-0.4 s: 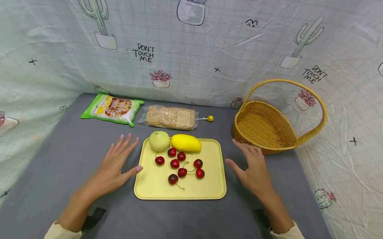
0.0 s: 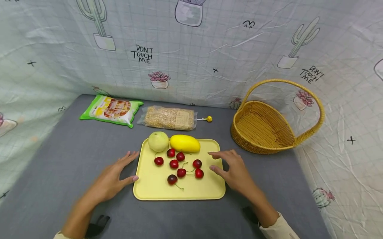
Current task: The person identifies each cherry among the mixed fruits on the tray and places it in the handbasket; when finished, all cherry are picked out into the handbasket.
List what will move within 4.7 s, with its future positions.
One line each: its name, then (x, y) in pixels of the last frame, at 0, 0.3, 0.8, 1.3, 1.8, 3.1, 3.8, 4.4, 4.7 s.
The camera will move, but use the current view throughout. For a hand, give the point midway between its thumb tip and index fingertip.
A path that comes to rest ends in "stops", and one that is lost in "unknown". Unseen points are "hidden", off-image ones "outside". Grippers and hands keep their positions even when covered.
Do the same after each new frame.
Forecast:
dark red cherry: (197, 164) (197, 164) (197, 163) (199, 157) (211, 143) (246, 116) (242, 120) (241, 122) (240, 123)
right hand: (208, 162) (200, 162) (193, 163) (196, 159) (209, 144) (245, 116) (243, 120) (242, 121) (244, 118)

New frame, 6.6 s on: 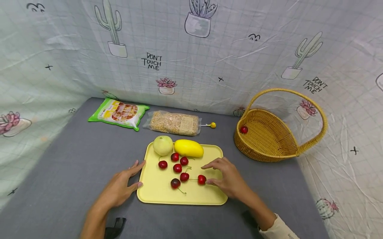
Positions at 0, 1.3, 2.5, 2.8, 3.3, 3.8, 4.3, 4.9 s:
bright red cherry: (202, 179) (208, 169) (245, 132) (249, 127) (252, 122) (251, 125) stops
right hand: (202, 176) (206, 171) (244, 133) (248, 127) (251, 122) (250, 125) (249, 127) (252, 123)

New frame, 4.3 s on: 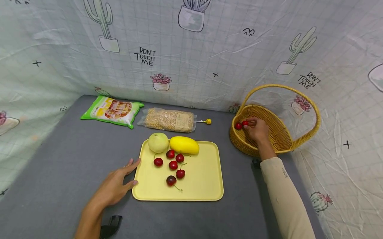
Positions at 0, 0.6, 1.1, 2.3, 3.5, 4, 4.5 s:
red cherry: (180, 173) (180, 173) (180, 173) (180, 173) (182, 174) (189, 163) (200, 151)
right hand: (245, 123) (248, 120) (254, 110) (199, 148) (178, 178) (186, 166) (198, 154)

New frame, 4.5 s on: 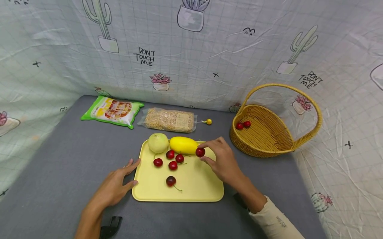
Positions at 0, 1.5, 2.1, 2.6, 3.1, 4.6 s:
red cherry: (200, 152) (242, 126) (245, 125) (245, 128) (244, 130) hidden
right hand: (198, 154) (242, 127) (244, 126) (244, 129) (243, 131) (215, 140)

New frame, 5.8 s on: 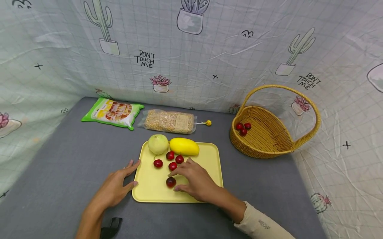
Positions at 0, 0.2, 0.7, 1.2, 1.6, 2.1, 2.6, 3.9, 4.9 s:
blackish red cherry: (171, 182) (171, 182) (172, 181) (179, 170) (190, 158) (207, 143) (225, 134) (252, 125) (252, 130)
right hand: (170, 184) (168, 186) (170, 185) (177, 172) (189, 160) (205, 145) (223, 135) (251, 126) (251, 130)

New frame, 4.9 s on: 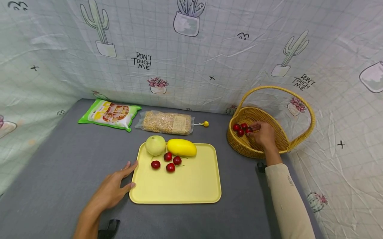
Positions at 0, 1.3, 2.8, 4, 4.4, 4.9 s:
red cherry: (171, 168) (171, 168) (171, 168) (171, 171) (172, 171) (179, 162)
right hand: (248, 131) (254, 116) (187, 149) (170, 175) (170, 174) (178, 164)

